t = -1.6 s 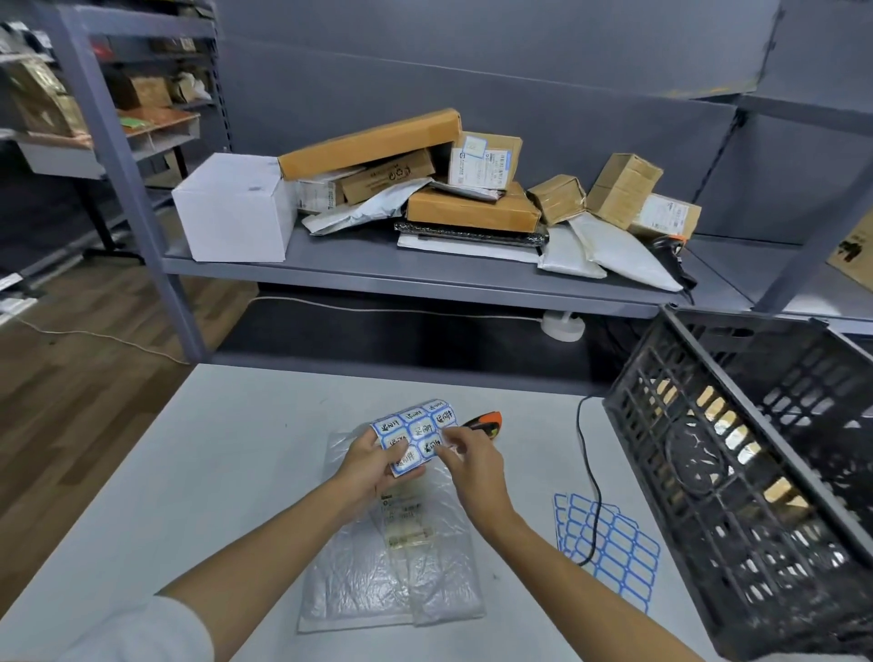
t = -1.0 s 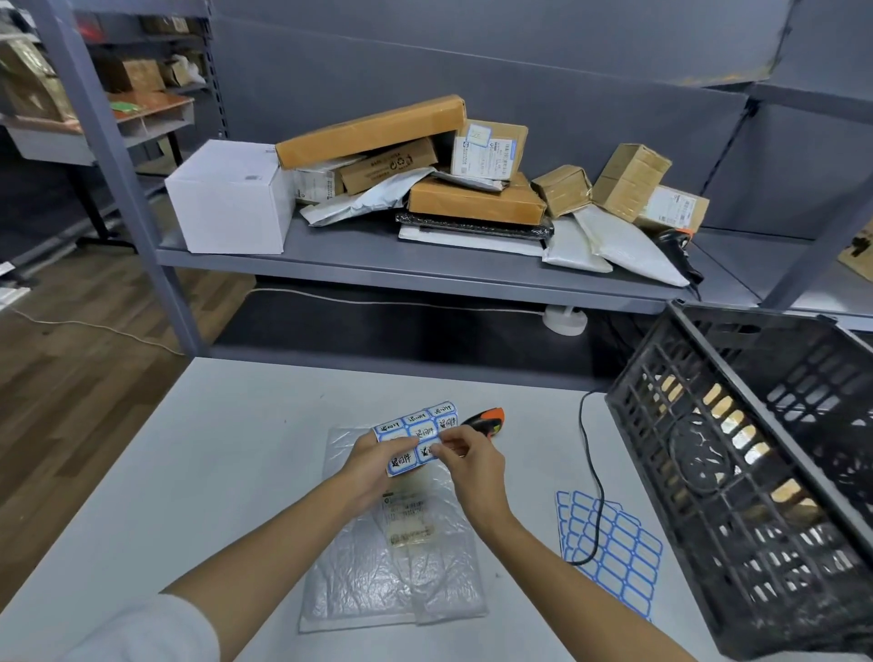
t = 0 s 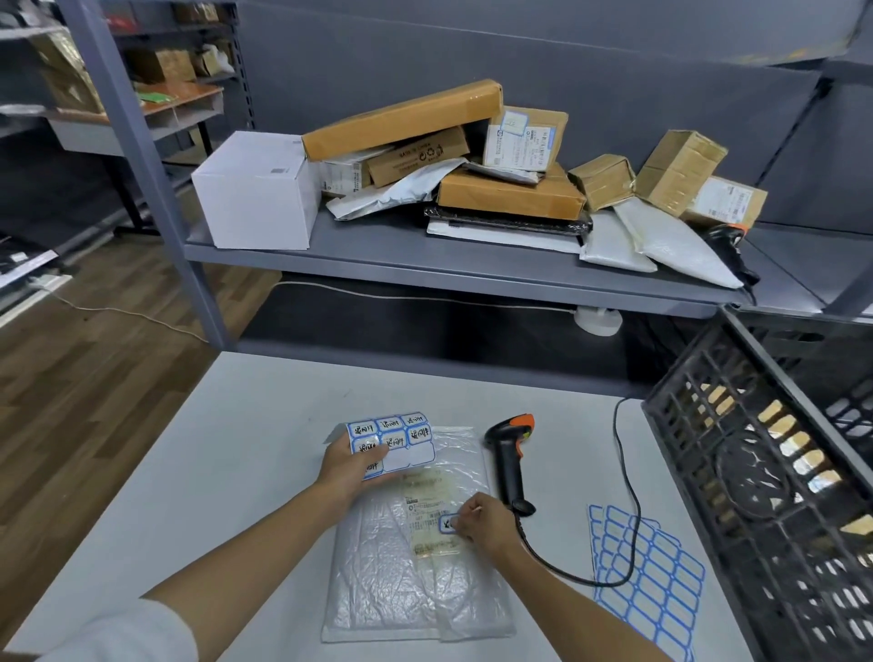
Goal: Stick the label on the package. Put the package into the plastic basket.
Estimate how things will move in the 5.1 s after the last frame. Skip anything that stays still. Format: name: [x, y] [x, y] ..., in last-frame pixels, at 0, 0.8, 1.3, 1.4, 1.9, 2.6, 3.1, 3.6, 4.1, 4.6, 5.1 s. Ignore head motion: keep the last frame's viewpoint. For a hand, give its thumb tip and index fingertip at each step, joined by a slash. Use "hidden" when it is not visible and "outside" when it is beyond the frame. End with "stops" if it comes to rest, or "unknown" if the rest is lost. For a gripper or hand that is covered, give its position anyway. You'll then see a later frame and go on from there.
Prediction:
white bubble mailer with yellowish label: [415, 535] [415, 535] [415, 535] [415, 535] [415, 535] [415, 535] [415, 535] [412, 524] [409, 458] [536, 369] [782, 406]
sheet of blue-bordered handwritten labels: [391, 444] [394, 444] [404, 449] [412, 453] [506, 480] [638, 587] [646, 581] stops
small blue-bordered sticker: [449, 523] [451, 527] [452, 529] [452, 529] [452, 529] [452, 529] [452, 529] [445, 525] [435, 465] [576, 367] outside
left hand: [387, 449]/[380, 434] [388, 447]/[380, 432] [399, 455]/[389, 436] [407, 458]/[401, 438] [478, 520]/[483, 490] [416, 523]/[414, 501] [378, 520]/[359, 491] [368, 518]/[349, 502] [341, 457]/[335, 448] [404, 433]/[402, 421] [622, 471]/[602, 446]
right hand: [457, 527]/[463, 523] [432, 596]/[433, 560] [467, 485]/[456, 510] [488, 461]/[469, 477] [543, 469]/[538, 451] [678, 608]/[702, 604] [481, 520]/[490, 506] [472, 528]/[478, 529] [463, 454]/[482, 450] [618, 357]/[625, 352] outside

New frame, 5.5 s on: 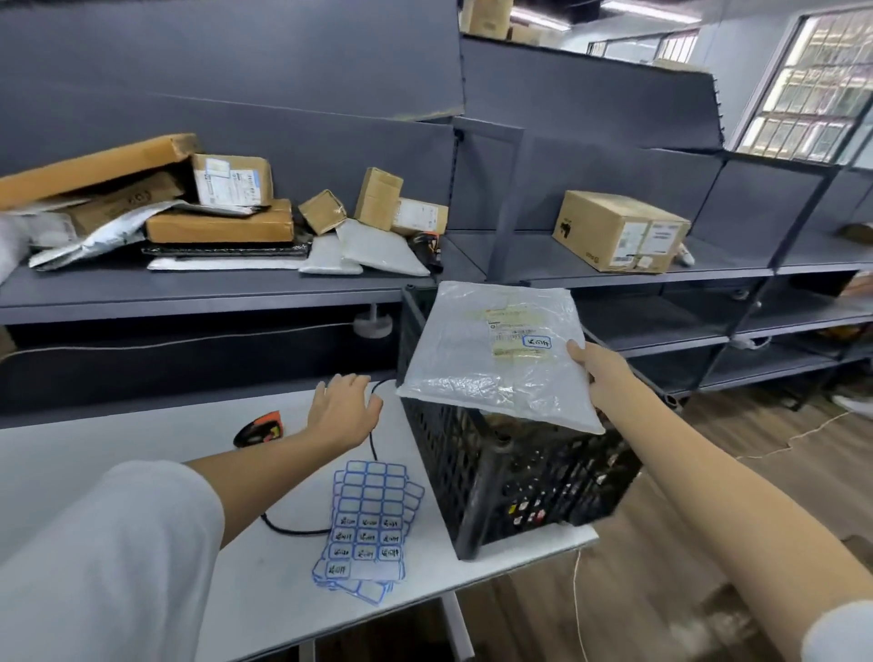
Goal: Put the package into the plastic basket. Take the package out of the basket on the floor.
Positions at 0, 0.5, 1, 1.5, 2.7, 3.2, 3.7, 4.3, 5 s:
white bubble mailer with yellowish label: [501, 352] [563, 329] [506, 381] [480, 402] [462, 370] [462, 370] hidden hidden hidden
small blue-bordered sticker: [536, 341] [586, 319] [521, 363] [505, 383] hidden hidden hidden hidden hidden
left hand: [373, 391]/[366, 374] [406, 348]/[402, 344] [390, 350]/[383, 340] [383, 360]/[372, 350] [269, 482]/[241, 467] outside outside outside outside
right hand: [563, 346]/[560, 351] [616, 308]/[614, 311] [545, 351]/[543, 353] [526, 373]/[528, 378] [290, 374]/[301, 383] outside outside outside outside

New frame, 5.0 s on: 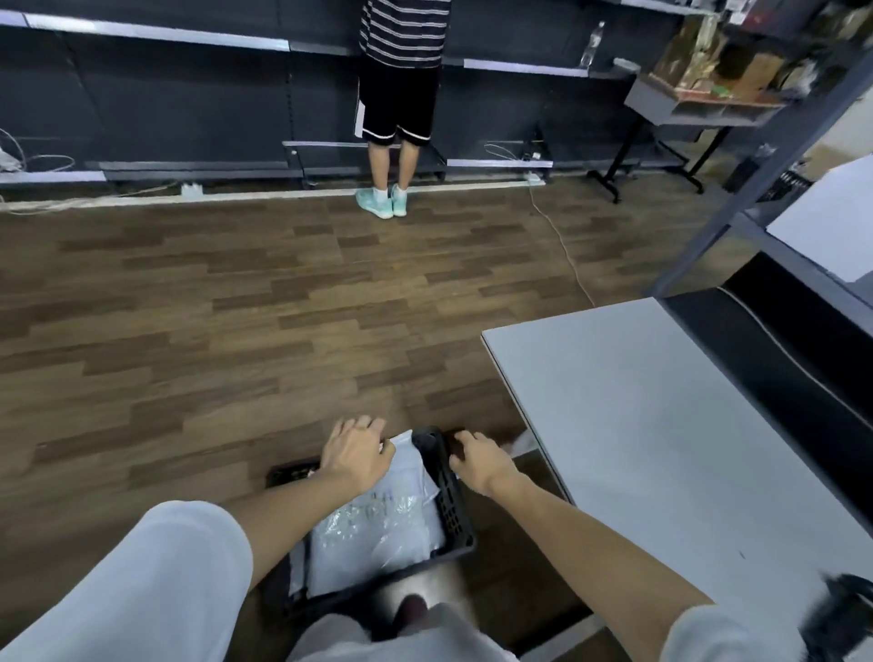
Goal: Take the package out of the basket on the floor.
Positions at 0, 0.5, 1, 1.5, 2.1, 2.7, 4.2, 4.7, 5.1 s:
white padded mailer with tape strip: [371, 530] [371, 530] [371, 530] [366, 526] [367, 528] [308, 469] [388, 367] [539, 364] [661, 420]
left hand: [386, 437]/[383, 421] [350, 485]/[350, 467] [339, 521]/[334, 500] [347, 495]/[335, 471] [357, 508]/[354, 486] [280, 468]/[274, 467] [338, 373]/[331, 377] [486, 350]/[477, 350] [624, 389]/[608, 369]
right hand: [453, 455]/[458, 436] [412, 490]/[420, 476] [403, 517]/[409, 508] [413, 482]/[422, 480] [419, 452]/[426, 446] [405, 471]/[415, 456] [450, 362]/[462, 353] [617, 370]/[629, 366] [758, 452]/[761, 459]

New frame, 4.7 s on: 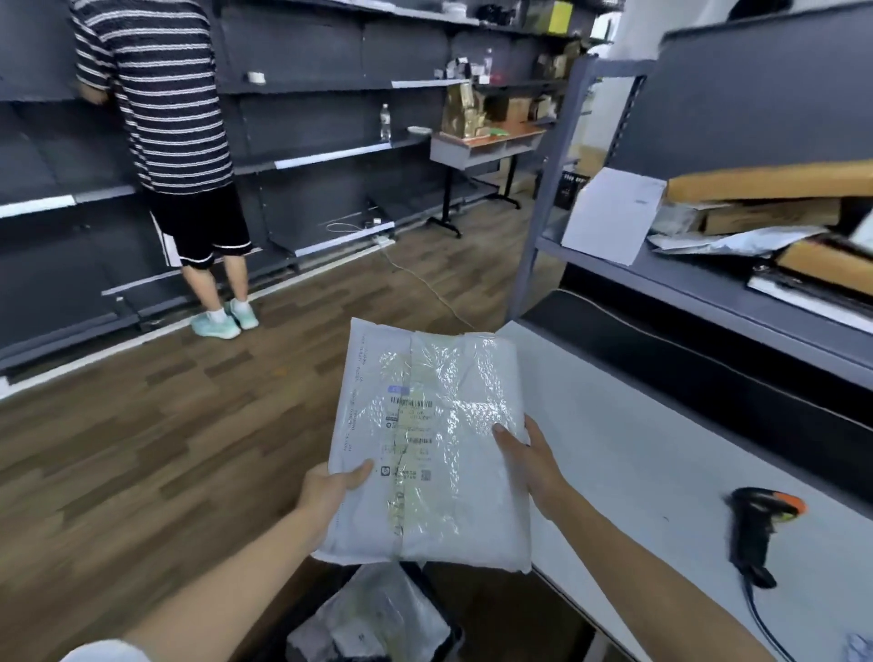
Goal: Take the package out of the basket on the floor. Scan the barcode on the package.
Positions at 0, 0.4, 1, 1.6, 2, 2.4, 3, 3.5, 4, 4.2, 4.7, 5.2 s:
white padded mailer with tape strip: [430, 448] [557, 444] [627, 472] [621, 490] [637, 500] stops
black and orange barcode scanner: [754, 532] [754, 532] [754, 532] [754, 532] [753, 523] [763, 522] [862, 514] outside [716, 476] [700, 472] [695, 469] [747, 501]
left hand: [374, 462]/[367, 464] [507, 437]/[489, 422] [572, 451]/[555, 435] [572, 469]/[552, 458] [571, 472]/[552, 450] [571, 477]/[552, 451] [589, 500]/[554, 446] [601, 510]/[565, 460] [590, 503]/[563, 467] [588, 497]/[561, 463] [585, 494]/[560, 460] [583, 484]/[564, 460]
right hand: [493, 424]/[503, 413] [624, 440]/[632, 439] [676, 497]/[681, 483] [672, 511]/[701, 530] [741, 542]/[765, 536] [743, 518]/[767, 529] [838, 528]/[855, 527] outside [708, 487]/[696, 484] [687, 482]/[685, 483] [681, 480]/[680, 480] [723, 506]/[729, 506]

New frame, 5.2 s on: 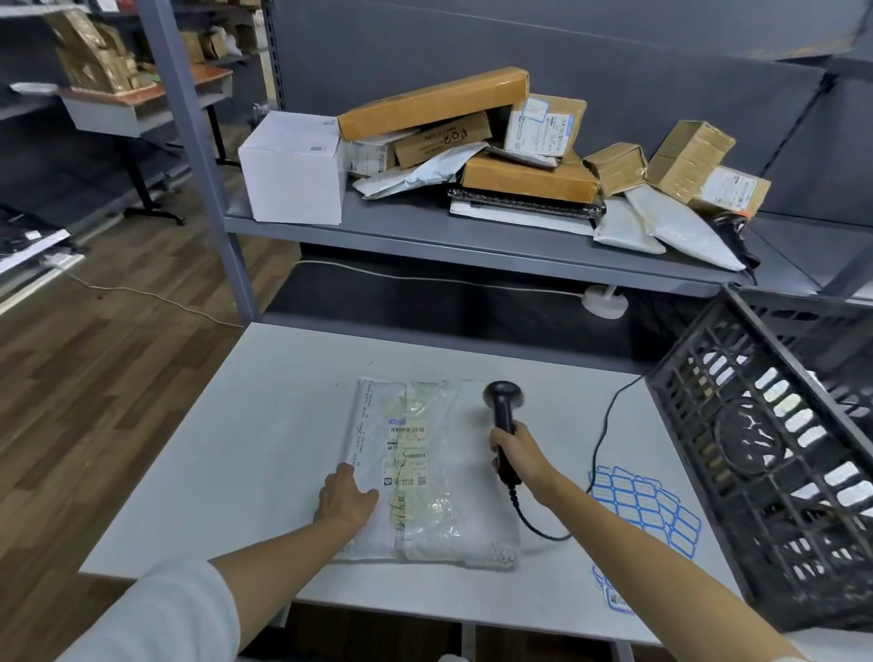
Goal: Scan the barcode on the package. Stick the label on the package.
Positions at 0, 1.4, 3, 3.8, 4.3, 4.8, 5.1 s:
sheet of blue-bordered handwritten labels: [636, 521] [636, 521] [702, 524] [491, 447] [455, 423] stops
black and orange barcode scanner: [505, 426] [533, 422] stops
small blue-bordered sticker: hidden hidden hidden [463, 468] [439, 446] stops
left hand: [374, 487]/[350, 468] [367, 468]/[354, 461] [434, 481]/[414, 455] [471, 442]/[473, 445] [439, 419]/[444, 418] stops
right hand: [490, 441]/[495, 436] [539, 414]/[552, 421] [705, 499]/[704, 502] [512, 445]/[511, 429] [450, 439]/[451, 421] [454, 441]/[452, 433] [451, 439]/[449, 436]

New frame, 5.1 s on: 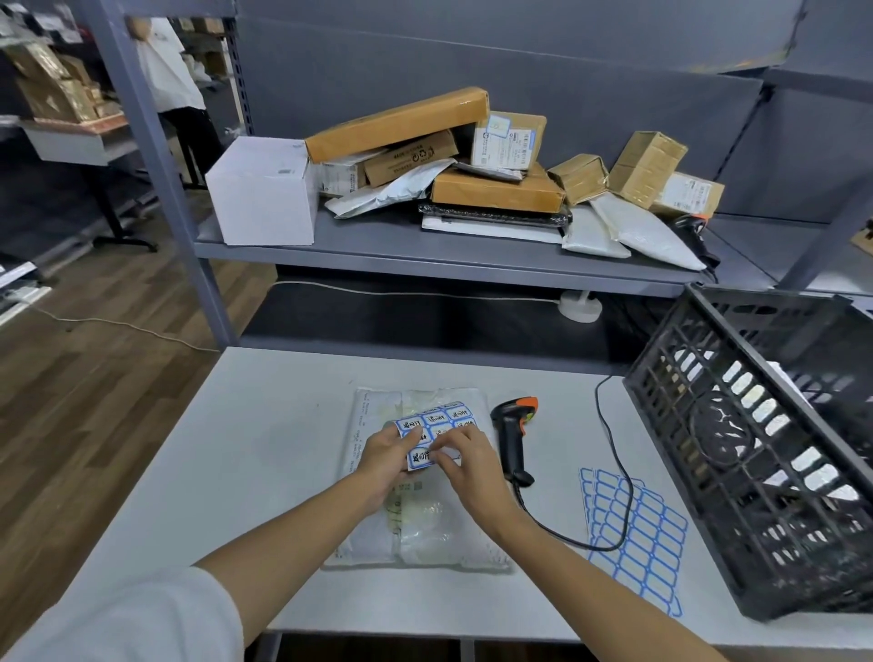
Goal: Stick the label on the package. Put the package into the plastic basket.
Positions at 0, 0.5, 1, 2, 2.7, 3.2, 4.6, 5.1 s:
white padded mailer with tape strip: [417, 491] [417, 491] [417, 491] [417, 491] [417, 491] [417, 491] [412, 466] [402, 402]
sheet of blue-bordered handwritten labels: [436, 433] [401, 401] [351, 408] [352, 411] [395, 431] [547, 465] [629, 529] [629, 529]
small blue-bordered sticker: [420, 459] [429, 444] [450, 453] hidden [441, 477] hidden [436, 475] [427, 396]
left hand: [418, 429]/[424, 426] [395, 420]/[398, 412] [335, 430]/[339, 417] [336, 426]/[339, 411] [373, 432]/[377, 419] [471, 464]/[472, 447] [337, 512]/[338, 486] [339, 463]/[333, 432]
right hand: [432, 452]/[430, 449] [446, 442]/[443, 443] [452, 453]/[465, 454] [438, 491]/[431, 476] [471, 417]/[460, 429] [570, 460]/[571, 452] [473, 482]/[485, 492] [519, 439]/[514, 474]

